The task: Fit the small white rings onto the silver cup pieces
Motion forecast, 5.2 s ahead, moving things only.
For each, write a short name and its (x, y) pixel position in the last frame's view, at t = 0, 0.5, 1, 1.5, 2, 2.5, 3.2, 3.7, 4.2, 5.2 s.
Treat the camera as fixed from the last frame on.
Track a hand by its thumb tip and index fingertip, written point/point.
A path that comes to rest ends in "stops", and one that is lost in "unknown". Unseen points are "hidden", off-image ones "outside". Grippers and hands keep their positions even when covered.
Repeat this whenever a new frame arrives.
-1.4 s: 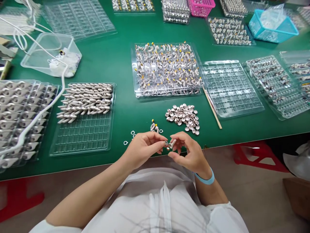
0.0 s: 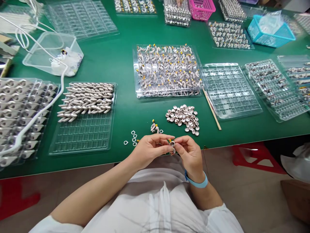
silver earbud housing with yellow tab: (172, 144) (169, 145) (168, 145) (168, 144) (169, 145) (168, 150) (167, 147) (167, 148) (166, 148) (164, 150)
left hand: (174, 148)/(175, 140) (170, 147)/(169, 144) (168, 146)/(170, 143) (170, 144)/(169, 139) (169, 146)/(170, 141) (168, 148)/(173, 148) (167, 144)/(171, 144) (166, 146)/(170, 145) (166, 145)/(168, 144) (169, 145)/(165, 139)
right hand: (175, 145)/(175, 143) (174, 147)/(172, 143) (172, 145)/(171, 145) (172, 147)/(169, 145) (173, 144)/(171, 145) (171, 146)/(173, 148) (171, 144)/(171, 145) (168, 145)/(171, 147) (168, 144)/(170, 147) (168, 150)/(164, 143)

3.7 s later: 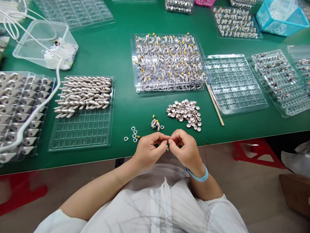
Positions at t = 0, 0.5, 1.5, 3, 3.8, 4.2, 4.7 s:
left hand: (167, 142)/(171, 141) (167, 141)/(169, 140) (170, 142)/(166, 135) (168, 137)/(167, 137) (171, 143)/(169, 143) stops
right hand: (170, 141)/(172, 143) (169, 140)/(171, 143) (169, 146)/(165, 139) (167, 151)/(169, 137) (174, 143)/(170, 140) (173, 143)/(170, 140) (170, 146)/(166, 141)

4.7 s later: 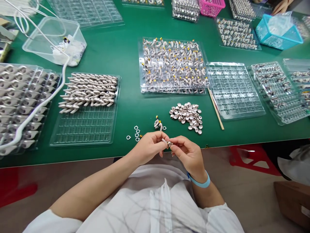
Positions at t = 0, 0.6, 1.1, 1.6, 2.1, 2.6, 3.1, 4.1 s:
left hand: (170, 145)/(170, 144) (172, 145)/(169, 150) (172, 146)/(166, 151) (173, 145)/(167, 152) (170, 143)/(169, 142) (166, 143)/(171, 142) (166, 142)/(171, 139) (165, 146)/(173, 144)

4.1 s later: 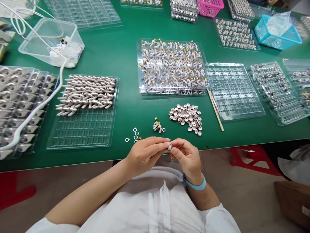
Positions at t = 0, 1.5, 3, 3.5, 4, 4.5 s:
silver earbud housing with yellow tab: (170, 148) (169, 148) (168, 147) (166, 148) (167, 143) (168, 142)
right hand: (172, 149)/(169, 145) (171, 152)/(169, 146) (170, 151)/(168, 147) (169, 151)/(166, 150) (169, 148)/(164, 142) (169, 147)/(164, 138)

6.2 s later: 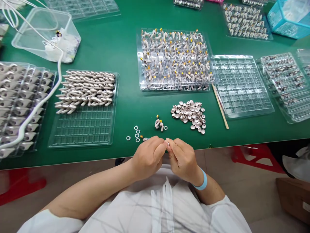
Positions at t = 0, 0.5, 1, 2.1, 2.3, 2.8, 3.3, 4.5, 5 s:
silver earbud housing with yellow tab: (169, 144) (168, 142) (167, 142) (75, 109) (73, 108) hidden hidden hidden hidden
silver earbud housing with yellow tab: (161, 126) (161, 126) (161, 126) (161, 126) (161, 126) (161, 126) (159, 125) (175, 144) (174, 141)
left hand: (162, 146)/(168, 149) (162, 144)/(168, 147) (163, 145)/(168, 144) (77, 111)/(78, 113) (77, 110)/(75, 115) (156, 121)/(159, 116) (155, 124)/(161, 119) (171, 145)/(174, 144) (171, 143)/(174, 141)
right hand: (170, 149)/(164, 141) (169, 147)/(164, 141) (171, 149)/(166, 136) (178, 139)/(174, 131) (178, 139)/(172, 132) (179, 137)/(173, 132) (164, 129)/(161, 127) (173, 149)/(173, 140) (177, 143)/(176, 144)

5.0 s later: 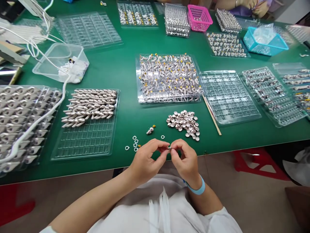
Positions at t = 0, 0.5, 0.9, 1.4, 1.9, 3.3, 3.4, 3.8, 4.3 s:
silver earbud housing with yellow tab: (170, 148) (169, 147) (168, 148) (167, 150) (165, 152) (191, 156) (191, 156) (193, 153) (174, 156)
round silver cup piece: hidden hidden hidden hidden hidden hidden hidden (180, 139) (170, 147)
left hand: (166, 151)/(169, 148) (166, 148)/(168, 149) (164, 149)/(167, 149) (163, 151)/(168, 150) (161, 152)/(166, 154) (180, 131)/(178, 131) (180, 130)/(179, 131) (179, 142)/(180, 143) (168, 150)/(174, 144)
right hand: (172, 150)/(172, 151) (170, 146)/(170, 149) (168, 146)/(169, 150) (168, 148)/(168, 152) (166, 152)/(168, 157) (190, 155)/(192, 159) (189, 155)/(191, 159) (193, 152)/(193, 155) (174, 158)/(173, 160)

